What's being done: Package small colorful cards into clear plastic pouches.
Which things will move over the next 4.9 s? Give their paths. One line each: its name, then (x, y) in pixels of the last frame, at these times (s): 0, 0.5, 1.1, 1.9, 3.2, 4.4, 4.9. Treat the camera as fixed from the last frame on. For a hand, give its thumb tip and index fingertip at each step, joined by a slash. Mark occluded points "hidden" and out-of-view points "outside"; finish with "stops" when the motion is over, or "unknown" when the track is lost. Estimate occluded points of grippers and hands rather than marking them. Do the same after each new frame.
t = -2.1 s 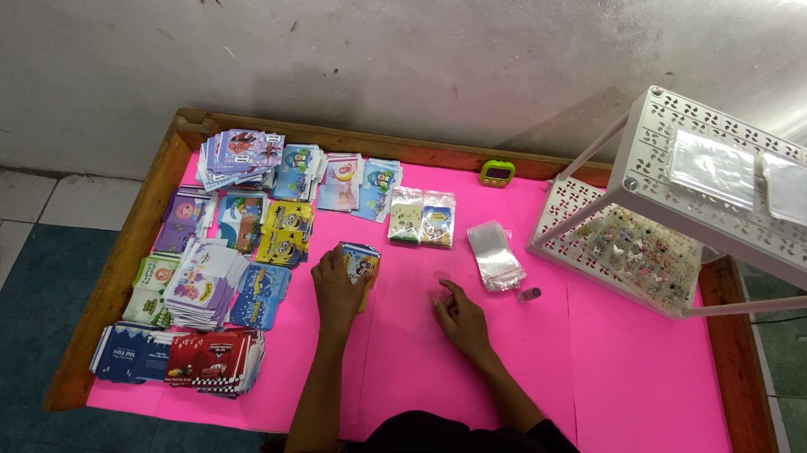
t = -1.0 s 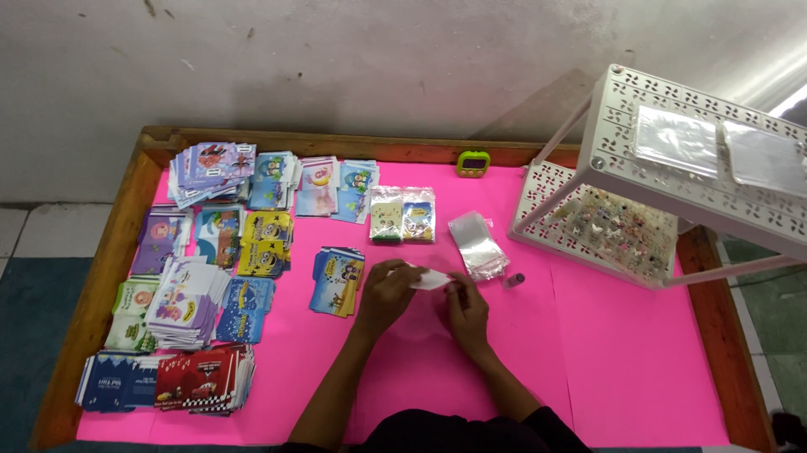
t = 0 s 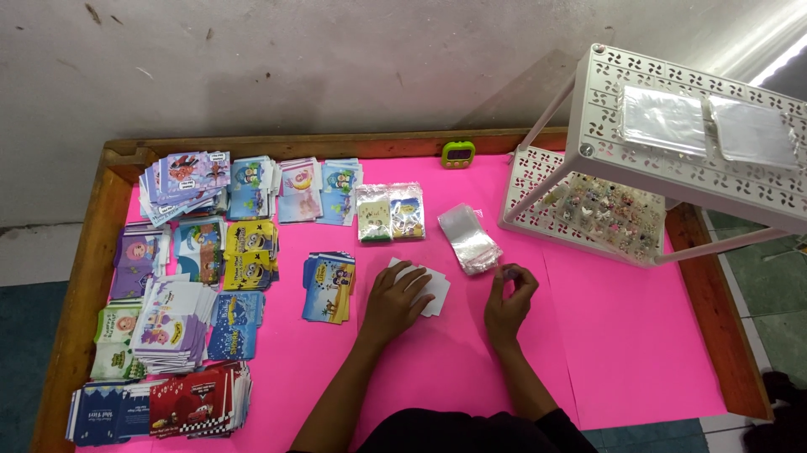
small purple glue stick: (506, 273) (454, 298) (453, 304) (453, 301) (433, 274) (446, 303) (452, 294)
right hand: (498, 272)/(514, 270) (443, 298)/(450, 283) (444, 301)/(446, 293) (443, 299)/(444, 291) (422, 273)/(426, 267) (438, 303)/(441, 296) (442, 294)/(447, 288)

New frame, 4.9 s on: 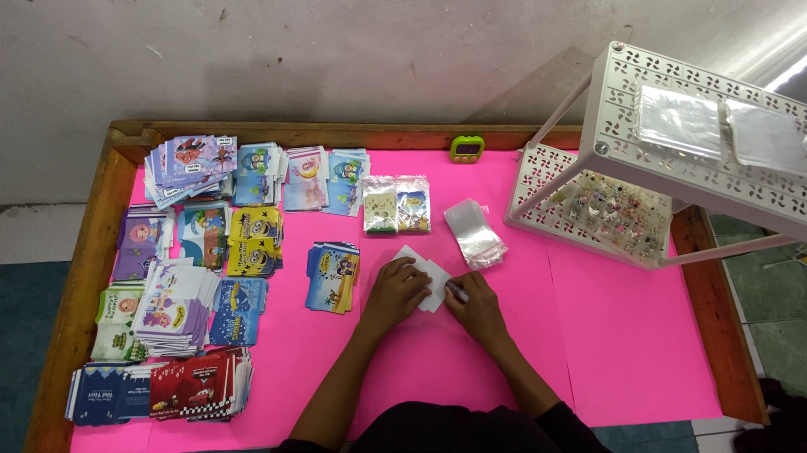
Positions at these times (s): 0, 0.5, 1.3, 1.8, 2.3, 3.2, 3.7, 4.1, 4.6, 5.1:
small purple glue stick: (456, 291) (450, 305) (440, 272) (444, 279) (446, 315) (453, 301) (434, 268) (451, 286) (437, 321) (453, 290)
left hand: (427, 290)/(428, 282) (427, 291)/(428, 284) (427, 292)/(423, 268) (427, 292)/(419, 268) (429, 288)/(425, 273) (423, 287)/(425, 285) stops
right hand: (447, 291)/(452, 285) (440, 303)/(444, 296) (430, 273)/(434, 265) (434, 279)/(439, 271) (438, 314)/(441, 307) (442, 300)/(449, 293) (422, 268)/(428, 261) (440, 284)/(445, 277) (429, 318)/(432, 313) (444, 289)/(449, 283)

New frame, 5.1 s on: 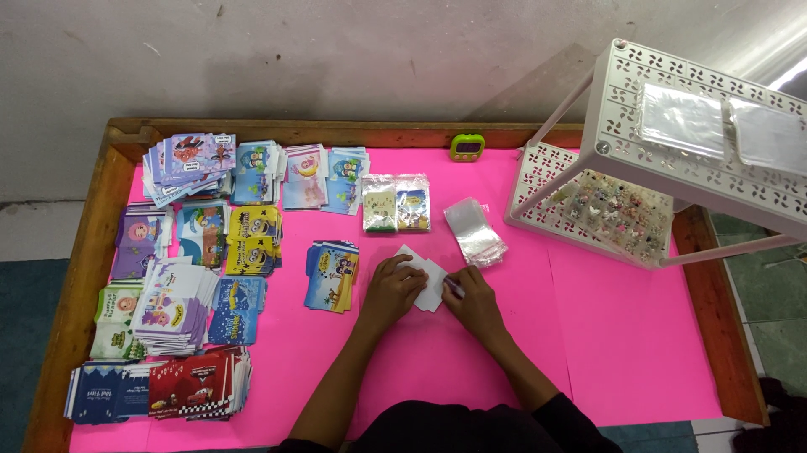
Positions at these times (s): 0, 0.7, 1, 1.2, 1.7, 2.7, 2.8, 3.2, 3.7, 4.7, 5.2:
small purple glue stick: (454, 287) (440, 271) (455, 289) (449, 304) (441, 314) (433, 264) (433, 264) (457, 288) (438, 322) (436, 265) (457, 286)
right hand: (445, 286)/(449, 280) (429, 272)/(434, 265) (447, 288)/(452, 282) (443, 300)/(446, 296) (432, 311)/(437, 306) (423, 263)/(428, 257) (422, 264)/(428, 257) (448, 289)/(452, 281) (428, 319)/(432, 314) (425, 265)/(429, 258) (447, 285)/(451, 278)

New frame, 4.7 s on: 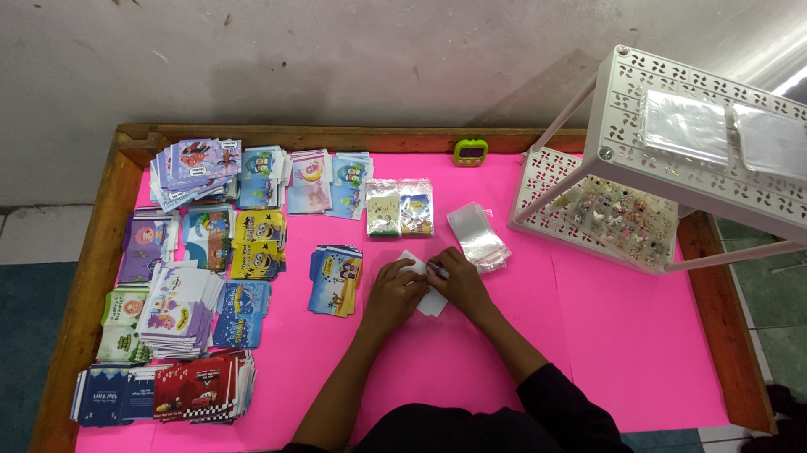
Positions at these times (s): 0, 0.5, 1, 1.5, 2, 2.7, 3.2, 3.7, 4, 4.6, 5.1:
small purple glue stick: (439, 269) (460, 290) (439, 327) (456, 289) (435, 268) (457, 304) (440, 326) (453, 285) (438, 273) (459, 300) (448, 324)
left hand: (425, 287)/(427, 286) (424, 288)/(426, 286) (425, 288)/(427, 287) (426, 287)/(427, 286) (424, 288)/(425, 289) (424, 289)/(426, 288) (426, 289)/(427, 287) (425, 289)/(427, 287) (424, 288)/(427, 287) (425, 288)/(426, 279) (427, 288)/(427, 264)
right hand: (428, 269)/(433, 262) (450, 289)/(454, 283) (429, 325)/(432, 320) (446, 287)/(451, 282) (426, 268)/(430, 262) (449, 303)/(453, 297) (429, 326)/(433, 319) (443, 285)/(449, 279) (429, 271)/(433, 266) (450, 299)/(454, 292) (434, 325)/(438, 314)

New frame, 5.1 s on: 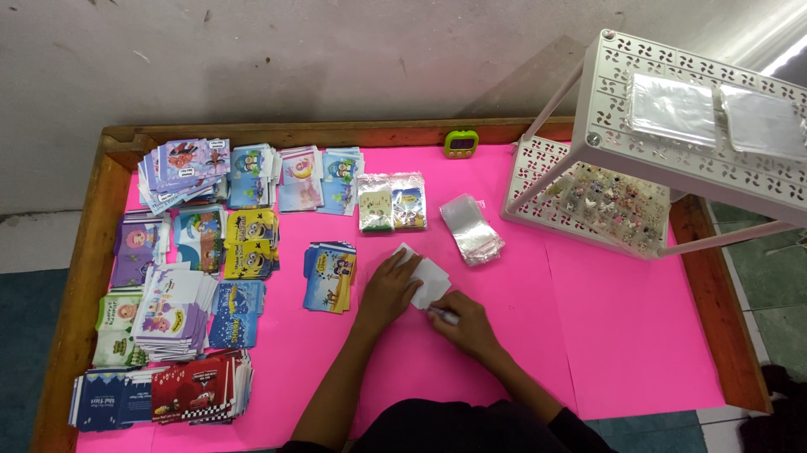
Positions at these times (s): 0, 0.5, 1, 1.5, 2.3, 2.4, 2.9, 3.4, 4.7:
small purple glue stick: (444, 315) (506, 273) (510, 264) stops
left hand: (421, 280)/(421, 256) (422, 297)/(425, 277) (421, 314)/(422, 288) (424, 302)/(425, 290) (418, 308)/(425, 305) (421, 310)/(425, 304) (420, 310)/(427, 304) (420, 310)/(428, 306) (410, 314)/(424, 303)
right hand: (430, 316)/(434, 305) (500, 275)/(514, 264) (495, 271)/(532, 254) (442, 300)/(447, 295) (445, 300)/(450, 299) (445, 299)/(450, 298) (450, 295)/(454, 292) (440, 303)/(450, 293) (417, 313)/(427, 328)

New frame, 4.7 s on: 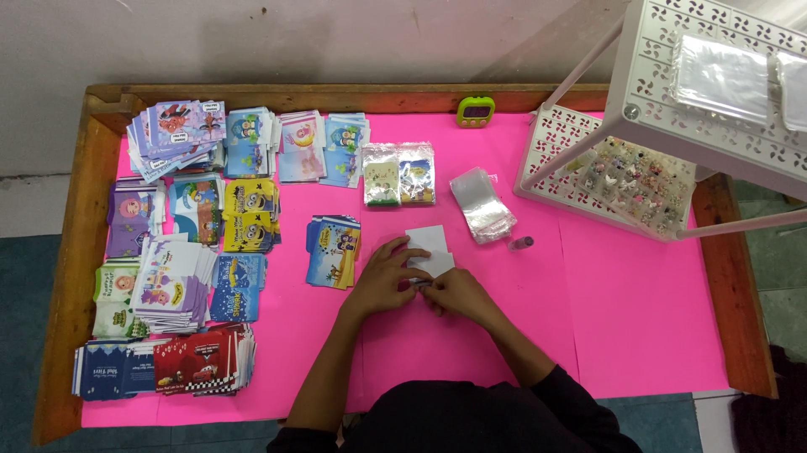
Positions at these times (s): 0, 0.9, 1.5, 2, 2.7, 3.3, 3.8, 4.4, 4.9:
left hand: (413, 291)/(428, 280) (412, 290)/(427, 279) (409, 287)/(426, 277) (408, 288)/(424, 275) (412, 288)/(426, 277) (409, 289)/(426, 270) (422, 285)/(436, 259) (429, 271)/(426, 267) (430, 265)/(438, 254)
right hand: (421, 290)/(430, 306) (447, 285)/(454, 300) (426, 290)/(434, 303) (418, 290)/(424, 302) (460, 282)/(465, 294) (419, 288)/(428, 301) (463, 265)/(467, 274) (444, 272)/(453, 253) (443, 273)/(446, 256)

